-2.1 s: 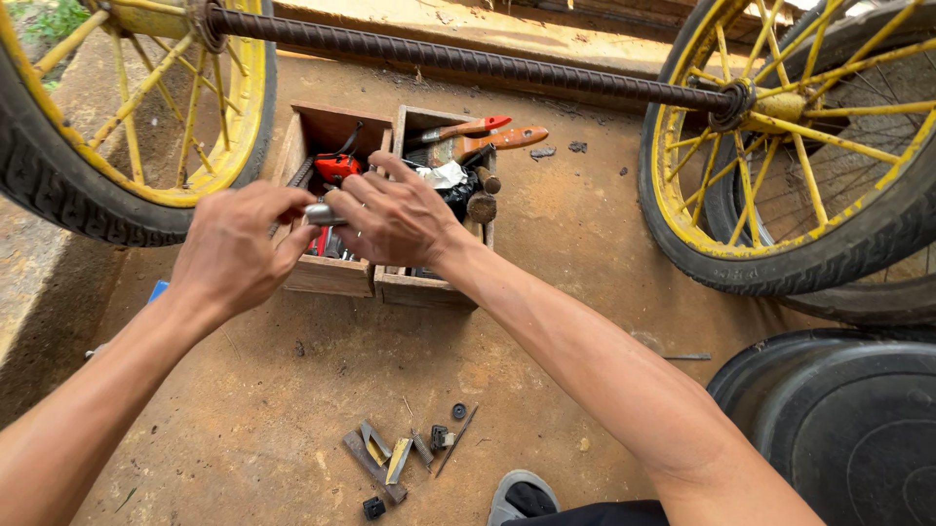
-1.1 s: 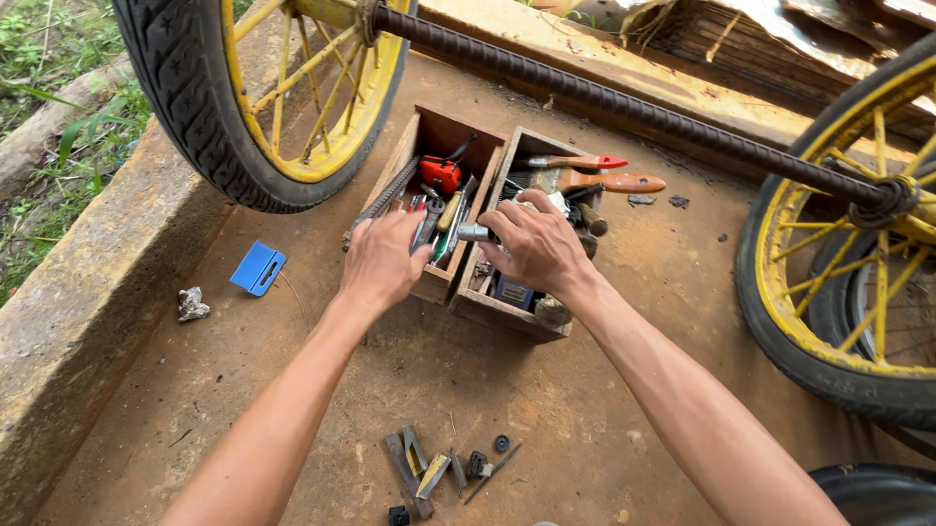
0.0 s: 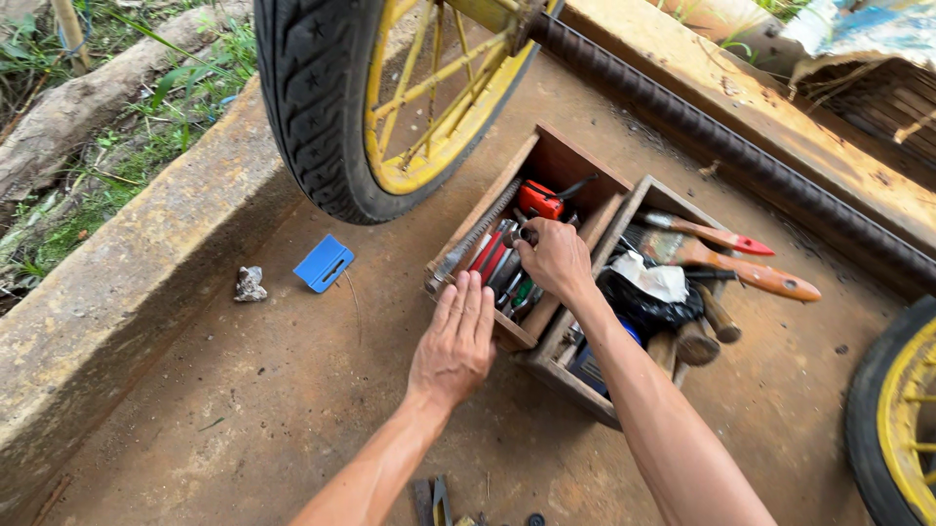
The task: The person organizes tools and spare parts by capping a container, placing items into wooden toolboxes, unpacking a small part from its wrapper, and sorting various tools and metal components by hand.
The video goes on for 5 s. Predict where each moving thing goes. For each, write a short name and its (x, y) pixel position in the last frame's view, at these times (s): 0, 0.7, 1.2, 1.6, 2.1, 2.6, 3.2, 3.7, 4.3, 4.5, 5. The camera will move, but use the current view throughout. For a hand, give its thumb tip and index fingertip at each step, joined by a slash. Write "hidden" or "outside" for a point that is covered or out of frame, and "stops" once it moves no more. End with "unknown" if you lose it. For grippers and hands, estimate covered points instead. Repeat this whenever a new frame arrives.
silver metal socket: (526, 234) (511, 228) (501, 224) (501, 226) (488, 223) stops
left hand: (481, 332)/(481, 289) (476, 323)/(480, 286) (474, 321)/(481, 285) (471, 325)/(478, 287) (470, 342)/(478, 291) (471, 353)/(474, 294) (364, 367)/(338, 347) (260, 343)/(248, 312) (227, 281)/(207, 258) (221, 271)/(204, 250) (235, 250)/(254, 252)
right hand: (516, 243)/(526, 226) (507, 215)/(519, 205) (517, 224)/(505, 209) (520, 218)/(513, 205) (509, 262)/(495, 240) (520, 311)/(509, 280) (490, 309)/(469, 283) (455, 310)/(429, 285) (347, 338)/(346, 291) (328, 343)/(327, 287) (285, 307)/(299, 259)

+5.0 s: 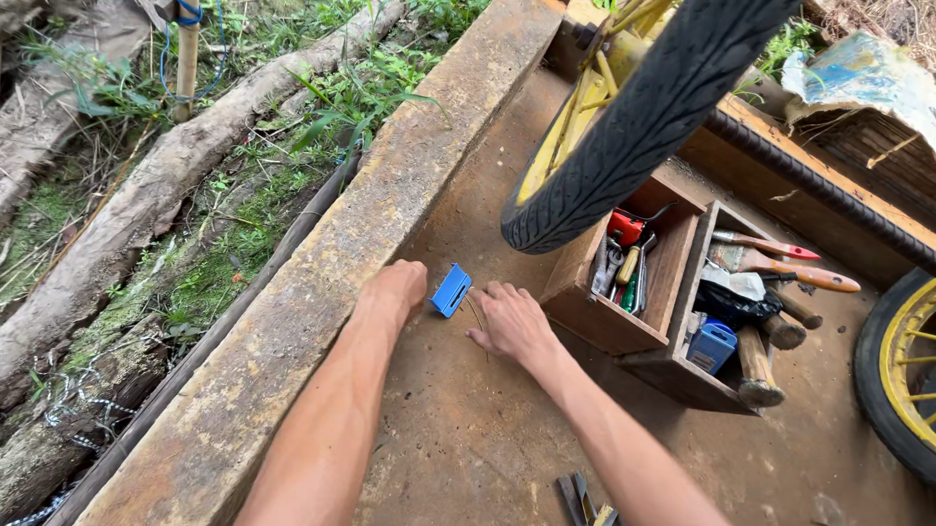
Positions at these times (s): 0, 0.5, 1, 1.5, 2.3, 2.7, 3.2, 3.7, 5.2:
blue plastic bit holder: (450, 289) (453, 286) (456, 292) (517, 323) (714, 388) (769, 349) (744, 356) (727, 354) (737, 373)
left hand: (405, 283)/(413, 283) (419, 284)/(423, 279) (423, 282)/(431, 280) (448, 298)/(440, 292) (740, 393)/(738, 372) (780, 341)/(771, 315) (748, 336)/(743, 331) (729, 342)/(726, 339) (740, 377)/(710, 359)
right hand: (470, 335)/(475, 289) (438, 311)/(471, 250) (447, 311)/(465, 257) (508, 353)/(522, 288) (742, 371)/(718, 401) (817, 430)/(834, 389) (764, 450)/(777, 396) (773, 429)/(783, 386) (762, 423)/(774, 387)

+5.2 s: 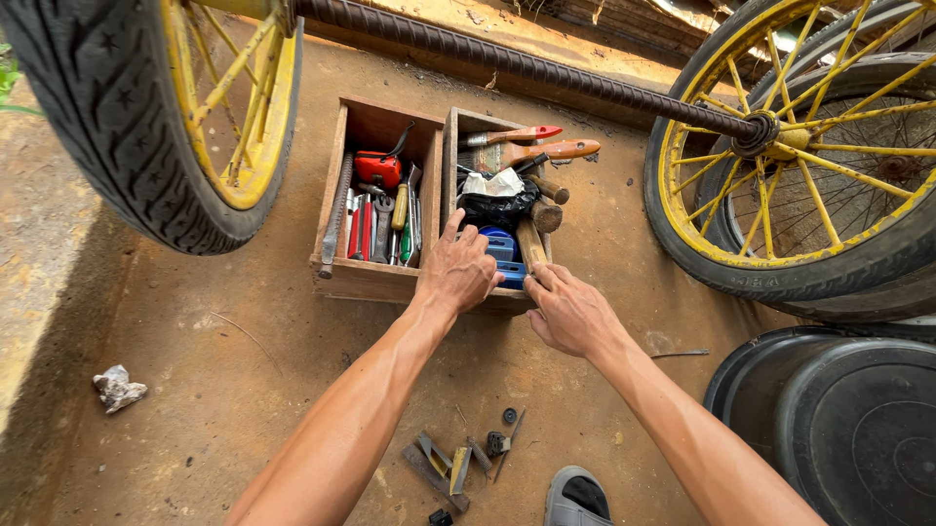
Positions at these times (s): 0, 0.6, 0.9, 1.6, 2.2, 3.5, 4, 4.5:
small round black cap: (509, 416) (509, 416) (509, 416) (509, 416) (509, 416) (544, 360) (544, 353) (487, 321)
left hand: (501, 279)/(473, 274) (455, 298)/(446, 290) (426, 319)/(414, 312) (441, 382)/(440, 364) (480, 426)/(479, 406) (521, 356)/(525, 328) (531, 349)/(531, 335) (482, 321)/(473, 323)
right hand: (531, 313)/(533, 275) (501, 323)/(495, 282) (483, 327)/(479, 281) (514, 415)/(517, 375) (532, 432)/(529, 427) (544, 362)/(544, 359) (558, 356)/(549, 347) (495, 338)/(488, 313)

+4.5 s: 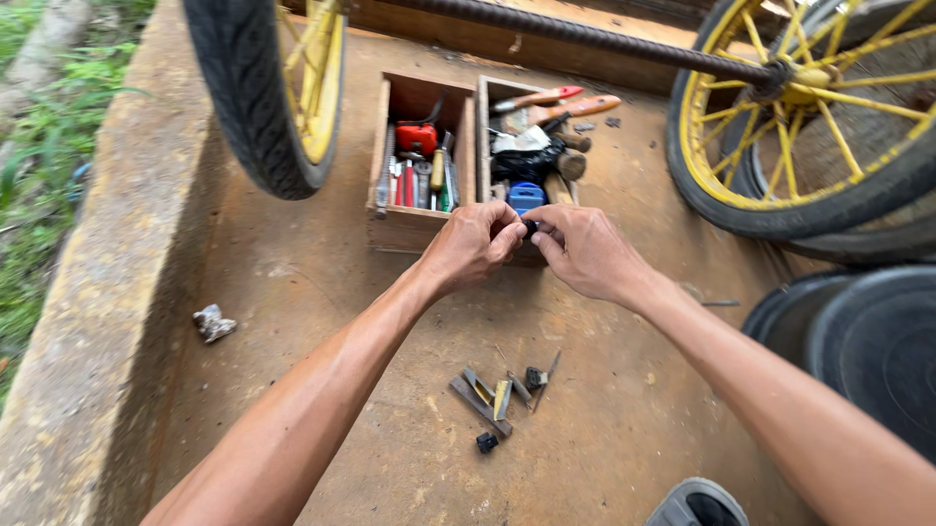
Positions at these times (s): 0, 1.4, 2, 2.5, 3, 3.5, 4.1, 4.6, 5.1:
small round black cap: (528, 226) (460, 212) hidden hidden hidden hidden hidden hidden hidden
black plastic switch part: (535, 377) (535, 377) (535, 377) (535, 377) (535, 377) (535, 377) (538, 380) (541, 378) (562, 324)
left hand: (524, 227)/(515, 234) (414, 258)/(431, 214) (418, 279)/(441, 238) (415, 283)/(440, 241) (444, 273)/(457, 247) (508, 328)/(504, 328) (520, 341)/(514, 341) (519, 349)/(510, 343) (532, 322)/(543, 300)
right hand: (535, 241)/(527, 224) (470, 212)/(466, 208) (468, 215)/(460, 215) (478, 229)/(462, 216) (510, 262)/(500, 236) (590, 346)/(575, 320) (546, 394)/(539, 366) (549, 386)/(544, 362) (561, 342)/(563, 316)

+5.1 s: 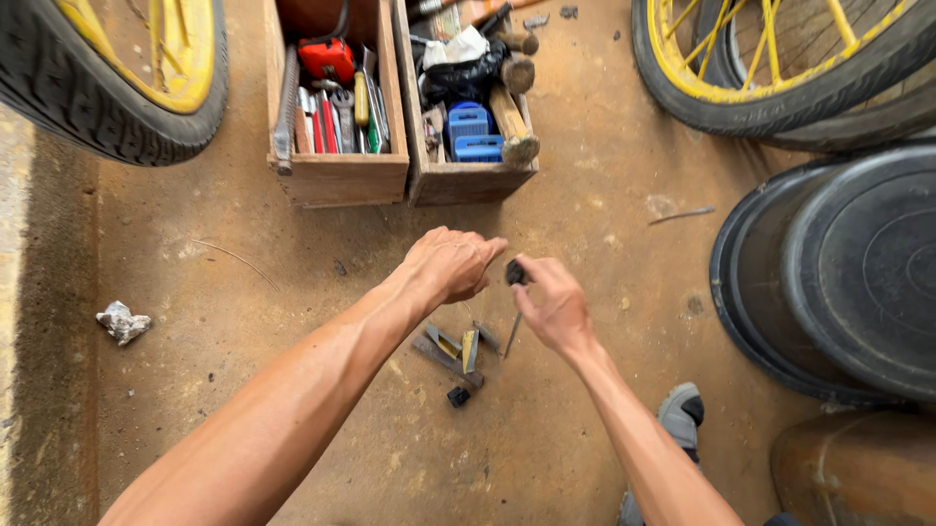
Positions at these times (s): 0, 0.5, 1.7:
black plastic switch part: (516, 272) (574, 200) (505, 219)
left hand: (483, 274)/(494, 246) (533, 212)/(535, 164) (489, 236)/(493, 207)
right hand: (518, 290)/(517, 261) (596, 203)/(583, 190) (504, 239)/(513, 202)

